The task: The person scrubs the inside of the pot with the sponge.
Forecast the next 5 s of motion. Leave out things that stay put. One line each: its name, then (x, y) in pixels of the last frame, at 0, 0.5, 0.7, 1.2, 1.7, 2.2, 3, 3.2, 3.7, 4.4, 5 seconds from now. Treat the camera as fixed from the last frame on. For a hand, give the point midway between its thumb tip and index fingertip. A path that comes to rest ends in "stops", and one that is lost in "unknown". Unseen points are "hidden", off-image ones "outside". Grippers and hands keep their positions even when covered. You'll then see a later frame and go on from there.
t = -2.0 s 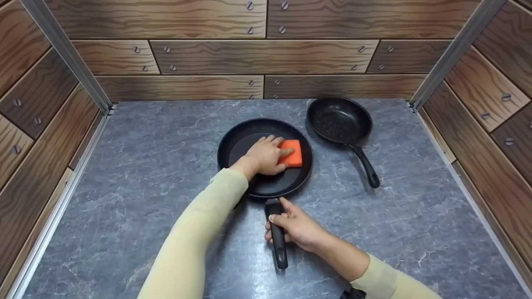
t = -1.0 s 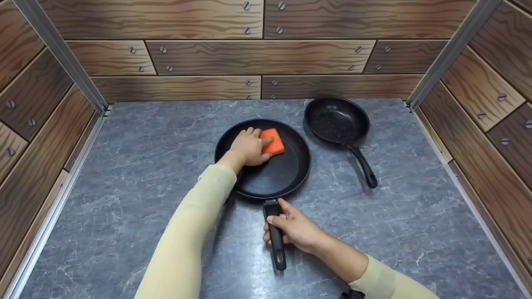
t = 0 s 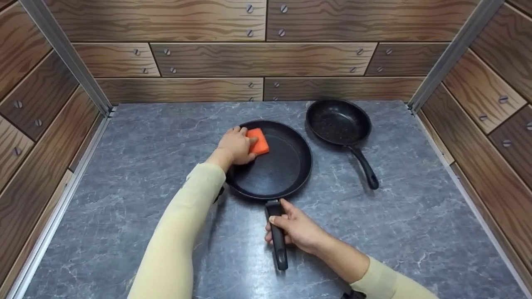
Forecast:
orange sponge: (257, 142) (254, 145) (252, 146) (250, 150) (248, 154) (247, 159) (250, 170) (251, 171) (257, 177) (267, 182) (275, 180)
left hand: (265, 151) (262, 154) (260, 156) (258, 160) (255, 164) (254, 170) (257, 179) (259, 181) (264, 186) (273, 191) (283, 189)

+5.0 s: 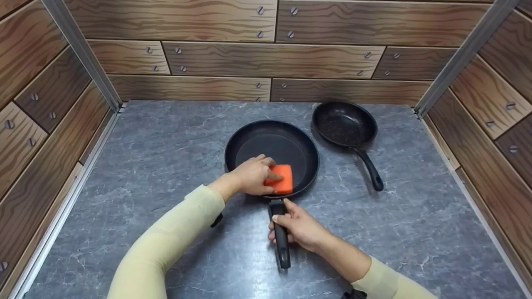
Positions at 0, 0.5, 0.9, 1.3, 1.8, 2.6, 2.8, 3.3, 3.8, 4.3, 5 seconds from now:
orange sponge: (280, 179) (290, 174) (294, 168) (291, 159) (280, 151) (263, 149) (260, 151) (261, 158) (266, 165) (268, 161) (229, 148)
left hand: (288, 188) (299, 183) (301, 178) (299, 169) (288, 160) (270, 160) (268, 163) (269, 169) (274, 176) (277, 170) (240, 158)

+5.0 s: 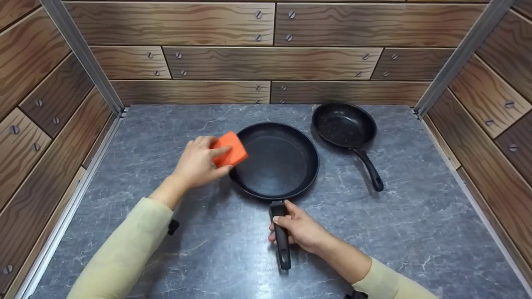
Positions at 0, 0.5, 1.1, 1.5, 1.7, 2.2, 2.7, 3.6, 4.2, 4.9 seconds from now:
orange sponge: (229, 150) (194, 157) (180, 165) (179, 166) (179, 167) stops
large black frying pan: (273, 162) (272, 161) (272, 162) (272, 162) (272, 162) (272, 161) (272, 162) (272, 162) (271, 162) (260, 154)
left hand: (240, 160) (207, 165) (192, 172) (192, 174) (192, 174) (191, 175) (207, 170) (249, 187) (251, 193) (240, 183)

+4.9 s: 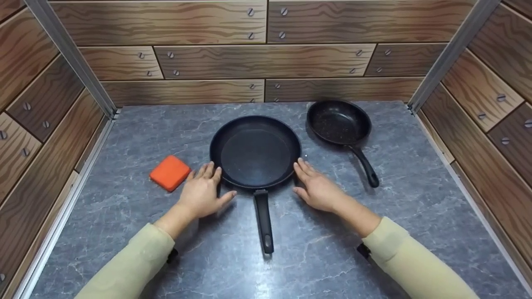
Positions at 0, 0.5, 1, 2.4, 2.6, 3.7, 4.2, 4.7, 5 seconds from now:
large black frying pan: (255, 153) (242, 145) (231, 139) (209, 133) stops
left hand: (236, 183) (224, 174) (212, 167) (192, 159) (192, 160) (300, 143) (330, 149) (335, 153) (335, 155)
right hand: (302, 179) (286, 170) (274, 164) (253, 155) (254, 154) (351, 134) (372, 143) (369, 148) (368, 146)

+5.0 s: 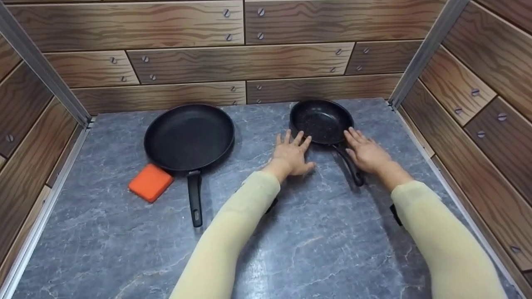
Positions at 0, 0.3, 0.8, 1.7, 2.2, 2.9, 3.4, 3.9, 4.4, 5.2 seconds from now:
small speckled black frying pan: (322, 123) (320, 123) (313, 127) (294, 138) (285, 144) (274, 155) (268, 161) stops
right hand: (352, 145) (351, 145) (344, 150) (327, 161) (319, 169) (308, 181) (302, 189) (298, 194) stops

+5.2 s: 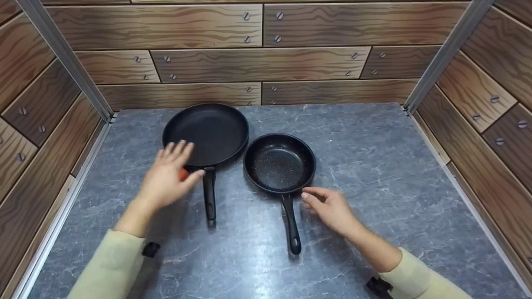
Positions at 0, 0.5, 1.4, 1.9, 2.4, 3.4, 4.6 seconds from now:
orange sponge: (181, 174) (181, 174) (172, 175) (171, 177) (158, 170) (261, 154) (274, 176)
left hand: (208, 162) (179, 170) (183, 179) (181, 181) (169, 173) (268, 161) (279, 182)
right hand: (309, 194) (302, 204) (297, 205) stops

